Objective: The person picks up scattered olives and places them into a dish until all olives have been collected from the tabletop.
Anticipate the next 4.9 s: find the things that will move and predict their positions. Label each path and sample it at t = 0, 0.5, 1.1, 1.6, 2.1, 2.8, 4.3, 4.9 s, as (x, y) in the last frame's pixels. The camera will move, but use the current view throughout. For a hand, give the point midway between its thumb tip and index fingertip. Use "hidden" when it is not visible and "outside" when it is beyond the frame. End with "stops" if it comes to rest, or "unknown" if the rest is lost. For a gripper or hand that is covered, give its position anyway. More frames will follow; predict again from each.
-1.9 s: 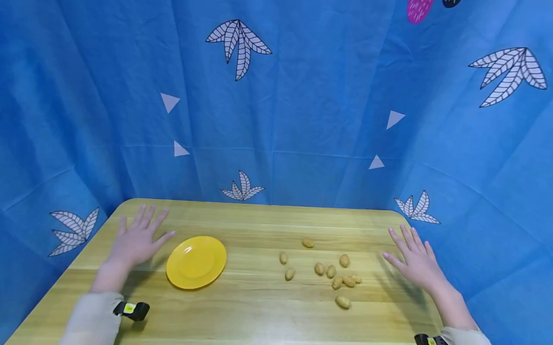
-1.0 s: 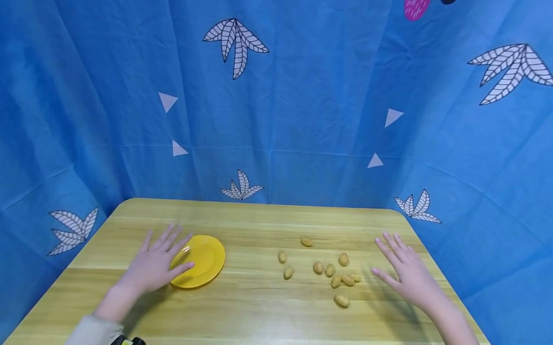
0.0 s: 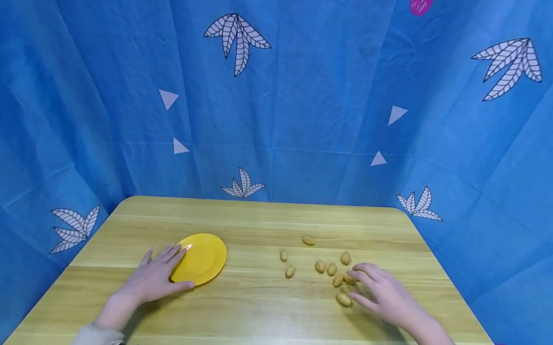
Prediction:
tan oval olive: (344, 300) (344, 300) (344, 298) (341, 297) (325, 290) (291, 278) (232, 256) (216, 249)
right hand: (348, 282) (342, 295) (341, 300) (337, 298) (324, 292) (291, 278) (235, 258) (219, 252)

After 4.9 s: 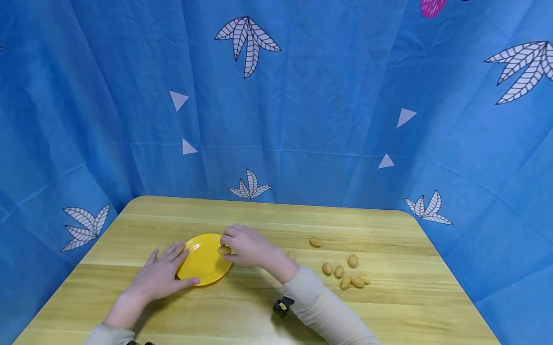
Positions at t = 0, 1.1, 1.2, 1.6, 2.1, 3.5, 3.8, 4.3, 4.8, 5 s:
tan oval olive: (224, 250) (204, 248) (204, 248) (201, 246) stops
right hand: (226, 252) (207, 248) (207, 248) (205, 246) (202, 245) (219, 244) (224, 245) (237, 248) (264, 246) (274, 246)

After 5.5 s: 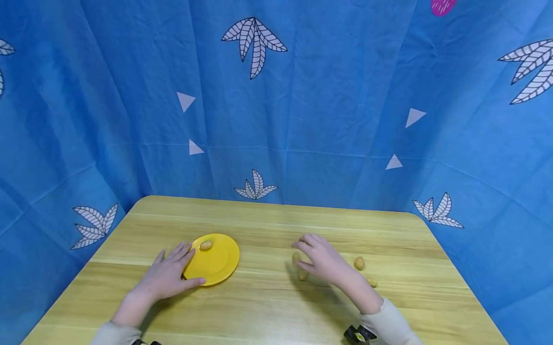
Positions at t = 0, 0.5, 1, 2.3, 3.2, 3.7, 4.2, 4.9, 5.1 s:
tan oval olive: (302, 274) (302, 274) (303, 276) (295, 270) (271, 261) (256, 258) (238, 255) (223, 247) (221, 245)
right hand: (295, 253) (302, 264) (304, 272) (299, 272) (276, 263) (260, 259) (242, 255) (227, 248) (225, 247)

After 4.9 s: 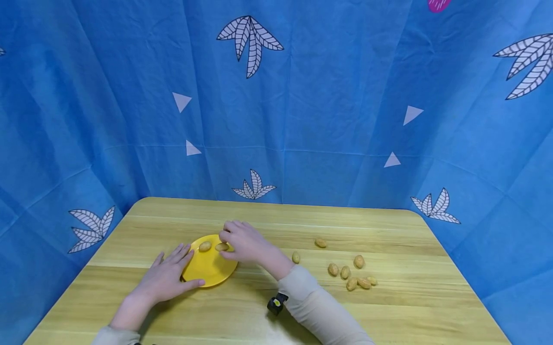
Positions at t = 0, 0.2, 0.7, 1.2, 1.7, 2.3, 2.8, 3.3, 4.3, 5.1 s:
right hand: (227, 248) (224, 248) (224, 246) (225, 248) (221, 246) (219, 244) (224, 245) (230, 247) (247, 246) (275, 232)

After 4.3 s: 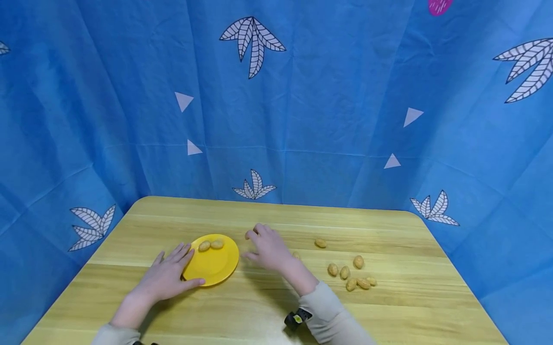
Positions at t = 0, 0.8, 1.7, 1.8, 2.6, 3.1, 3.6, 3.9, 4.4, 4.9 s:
tan oval olive: (297, 256) (297, 256) (297, 256) (297, 256) (297, 256) (296, 257) (294, 253) (293, 251) (282, 251) (265, 255)
right hand: (248, 246) (275, 231) (295, 241) (295, 243) (297, 255) (297, 256) (295, 252) (293, 250) (282, 251) (266, 254)

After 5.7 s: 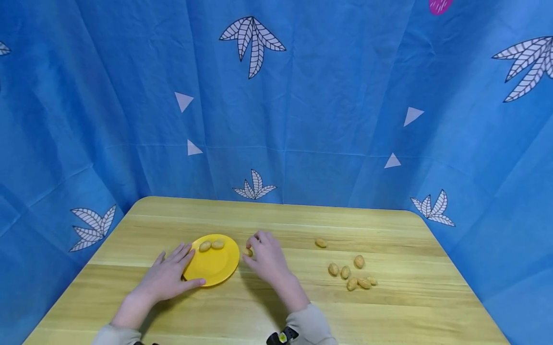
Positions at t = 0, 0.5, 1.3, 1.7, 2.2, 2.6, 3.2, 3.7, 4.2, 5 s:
tan oval olive: (249, 252) (230, 255) (218, 257) (213, 257) (211, 253) stops
right hand: (248, 252) (232, 255) (218, 257) (214, 256) (211, 253) (213, 250) (214, 249) (215, 248) (224, 244) (253, 234)

